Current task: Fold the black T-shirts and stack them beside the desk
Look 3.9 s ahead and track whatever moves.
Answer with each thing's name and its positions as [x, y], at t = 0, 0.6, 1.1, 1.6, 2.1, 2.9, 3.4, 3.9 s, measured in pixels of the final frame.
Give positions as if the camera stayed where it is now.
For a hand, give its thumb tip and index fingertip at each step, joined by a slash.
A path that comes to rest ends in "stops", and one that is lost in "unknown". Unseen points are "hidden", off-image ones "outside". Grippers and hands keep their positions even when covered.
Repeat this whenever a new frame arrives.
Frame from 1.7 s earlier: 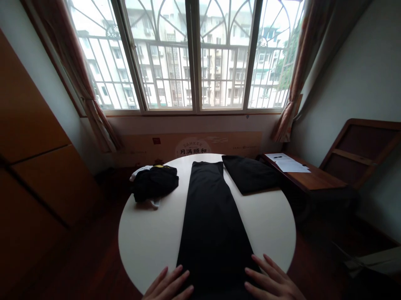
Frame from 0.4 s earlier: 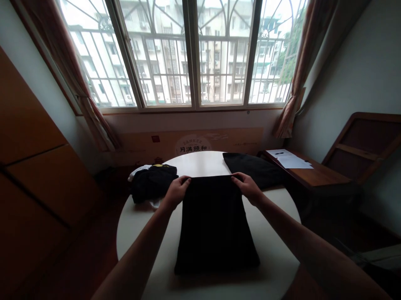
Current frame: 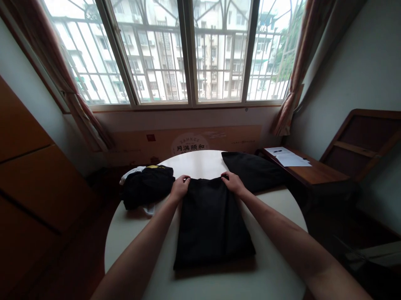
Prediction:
plain black folded T-shirt: [212, 222] [212, 211] [211, 223] [212, 223] [214, 221] [214, 223] [209, 218] [212, 220]
left hand: [189, 178]/[191, 178] [232, 236]/[231, 236] [201, 182]/[198, 181] [201, 178]/[202, 178] [203, 209]/[197, 214] [206, 218]/[204, 220] [233, 274]/[249, 259] [233, 290]/[253, 276]
right hand: [223, 178]/[221, 176] [228, 192]/[224, 189] [230, 194]/[227, 178] [235, 193]/[229, 178] [241, 220]/[238, 214] [245, 218]/[237, 210] [216, 225]/[205, 211] [206, 191]/[204, 181]

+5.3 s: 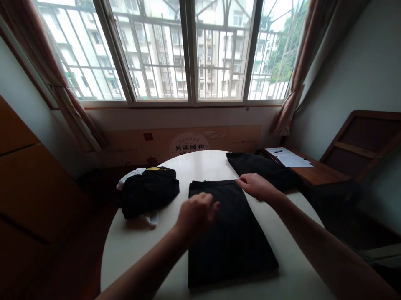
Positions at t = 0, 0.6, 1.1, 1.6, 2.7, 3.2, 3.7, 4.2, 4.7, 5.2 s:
plain black folded T-shirt: [227, 229] [224, 229] [224, 229] [226, 226] [288, 167] [261, 171] stops
left hand: [215, 205]/[209, 207] [196, 198]/[194, 196] [202, 195]/[193, 187] [201, 201]/[202, 187] [263, 157]/[260, 134] [241, 161]/[235, 148] [238, 163]/[235, 153] [272, 202]/[267, 185] [276, 208]/[270, 187] [273, 204]/[267, 185]
right hand: [235, 179]/[239, 186] [236, 199]/[236, 198] [233, 193]/[235, 180] [236, 197]/[229, 177] [303, 147]/[297, 132] [264, 157]/[257, 149] [263, 156]/[261, 147] [255, 173]/[250, 167] [235, 162]/[234, 157] [234, 169]/[230, 162]

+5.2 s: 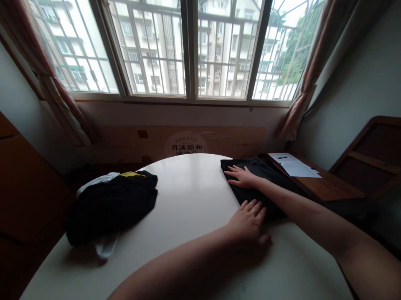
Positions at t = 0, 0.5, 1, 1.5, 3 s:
plain black folded T-shirt: [260, 187] [258, 186] [259, 186] [258, 187] [265, 195]
right hand: [228, 180]/[224, 171] [231, 163]/[232, 154] [248, 170]/[248, 164] [246, 176]/[244, 170] [204, 230]/[198, 225]

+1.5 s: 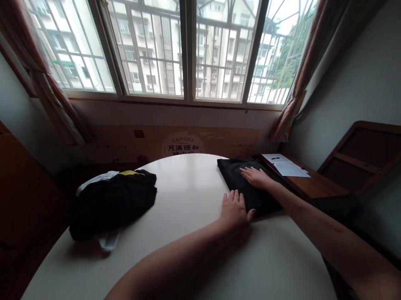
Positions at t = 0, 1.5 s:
plain black folded T-shirt: [252, 185] [258, 191]
left hand: [255, 210]/[242, 194] [189, 211]/[184, 221]
right hand: [241, 175]/[239, 170] [202, 224]/[196, 220]

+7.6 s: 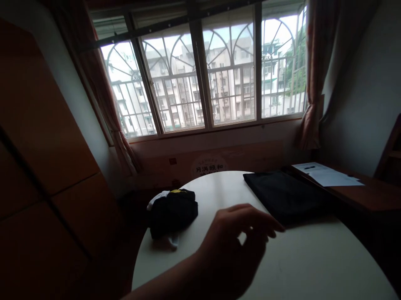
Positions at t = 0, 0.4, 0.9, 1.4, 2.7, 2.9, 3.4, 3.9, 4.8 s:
black T-shirt with LIFE print: [174, 212] [174, 212] [179, 208] [208, 213] [236, 244] [241, 252] [241, 250] stops
left hand: [262, 229]/[288, 238] [206, 201]/[205, 200] [171, 202]/[169, 204] [244, 229]/[249, 227] unknown

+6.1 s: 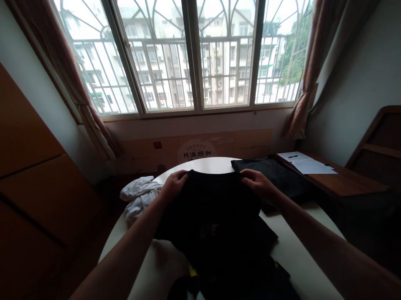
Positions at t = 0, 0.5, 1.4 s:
black T-shirt with LIFE print: [216, 233] [225, 234] [220, 249]
left hand: [191, 174]/[192, 176] [195, 173]/[192, 168] [169, 235]/[171, 239]
right hand: [238, 179]/[236, 179] [231, 170]/[232, 162] outside/[258, 296]

